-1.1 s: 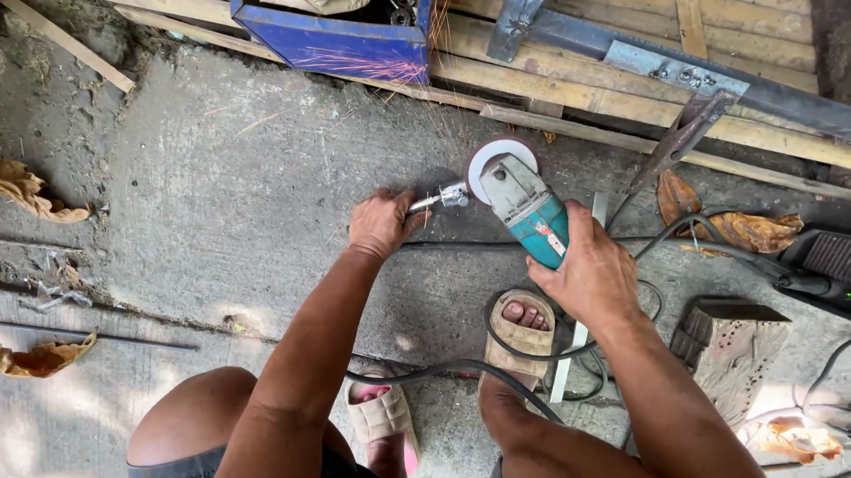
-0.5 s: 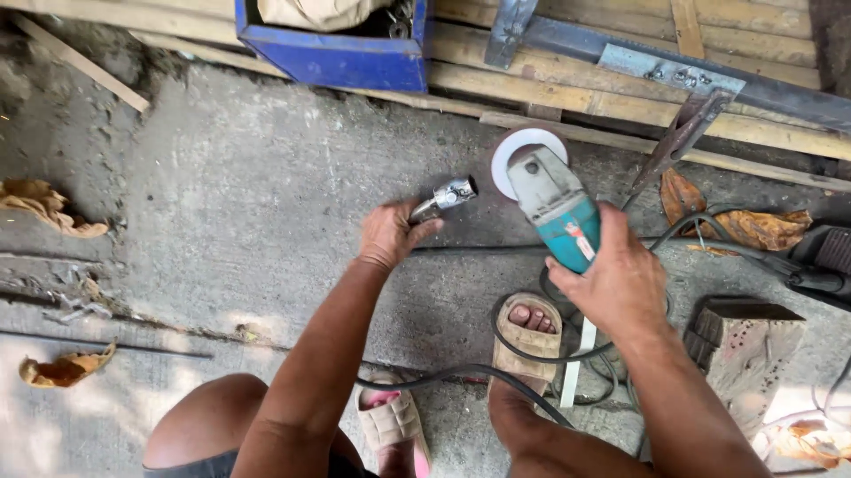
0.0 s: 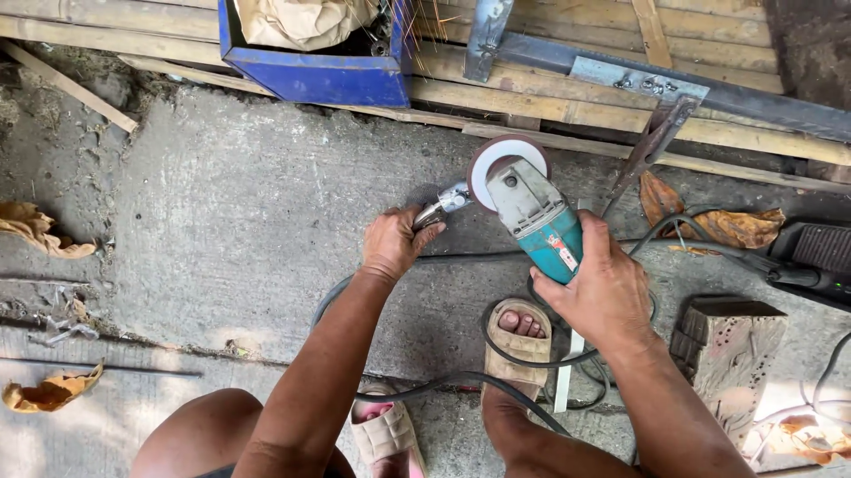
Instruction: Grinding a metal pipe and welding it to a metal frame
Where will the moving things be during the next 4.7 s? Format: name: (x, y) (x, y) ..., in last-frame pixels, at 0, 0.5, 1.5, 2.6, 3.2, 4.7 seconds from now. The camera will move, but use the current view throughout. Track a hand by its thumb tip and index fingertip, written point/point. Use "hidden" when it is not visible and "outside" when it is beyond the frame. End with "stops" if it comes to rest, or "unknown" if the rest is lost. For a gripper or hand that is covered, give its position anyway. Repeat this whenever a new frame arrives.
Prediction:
teal angle grinder: (535, 216) (530, 222) (524, 236) (535, 226) (530, 229) (528, 231)
locking pliers clamping a short metal pipe: (433, 211) (430, 214) (430, 231) (437, 220) (434, 221) (447, 237)
left hand: (443, 228)/(422, 227) (428, 230)/(412, 224) (413, 235)/(407, 225) (437, 239)/(421, 238) (427, 237)/(412, 230) (460, 267)/(447, 268)
right hand: (534, 273)/(581, 221) (536, 273)/(574, 220) (537, 284)/(566, 229) (539, 279)/(576, 228) (539, 276)/(574, 227) (530, 287)/(568, 236)

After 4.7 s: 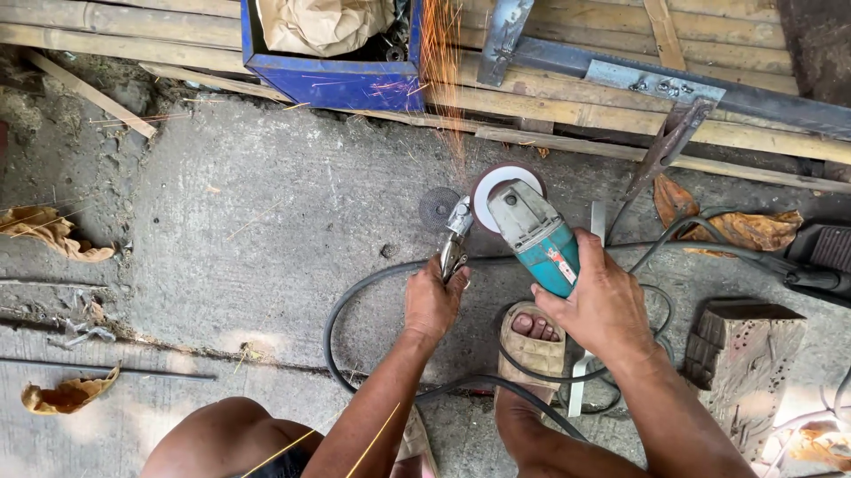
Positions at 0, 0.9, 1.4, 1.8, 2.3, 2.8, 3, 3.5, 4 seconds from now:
teal angle grinder: (535, 236) (571, 228) (571, 230) (577, 225) (573, 230) (552, 244) (540, 248) (543, 241) (511, 244)
locking pliers clamping a short metal pipe: (453, 243) (441, 259) (441, 261) (373, 232) (354, 260) stops
left hand: (467, 273)/(454, 274) (464, 297)/(456, 286) (453, 284)/(441, 278) (391, 262)/(367, 250) (493, 319)/(483, 304) (563, 353)/(569, 353) (551, 353)/(551, 358) (567, 343)/(567, 320) (544, 347)/(538, 335)
right hand: (538, 292)/(575, 241) (559, 285)/(608, 245) (560, 286)/(606, 241) (560, 282)/(605, 245) (557, 275)/(581, 235) (540, 289)/(544, 249) (529, 289)/(537, 246) (538, 282)/(534, 252) (514, 279)/(502, 260)

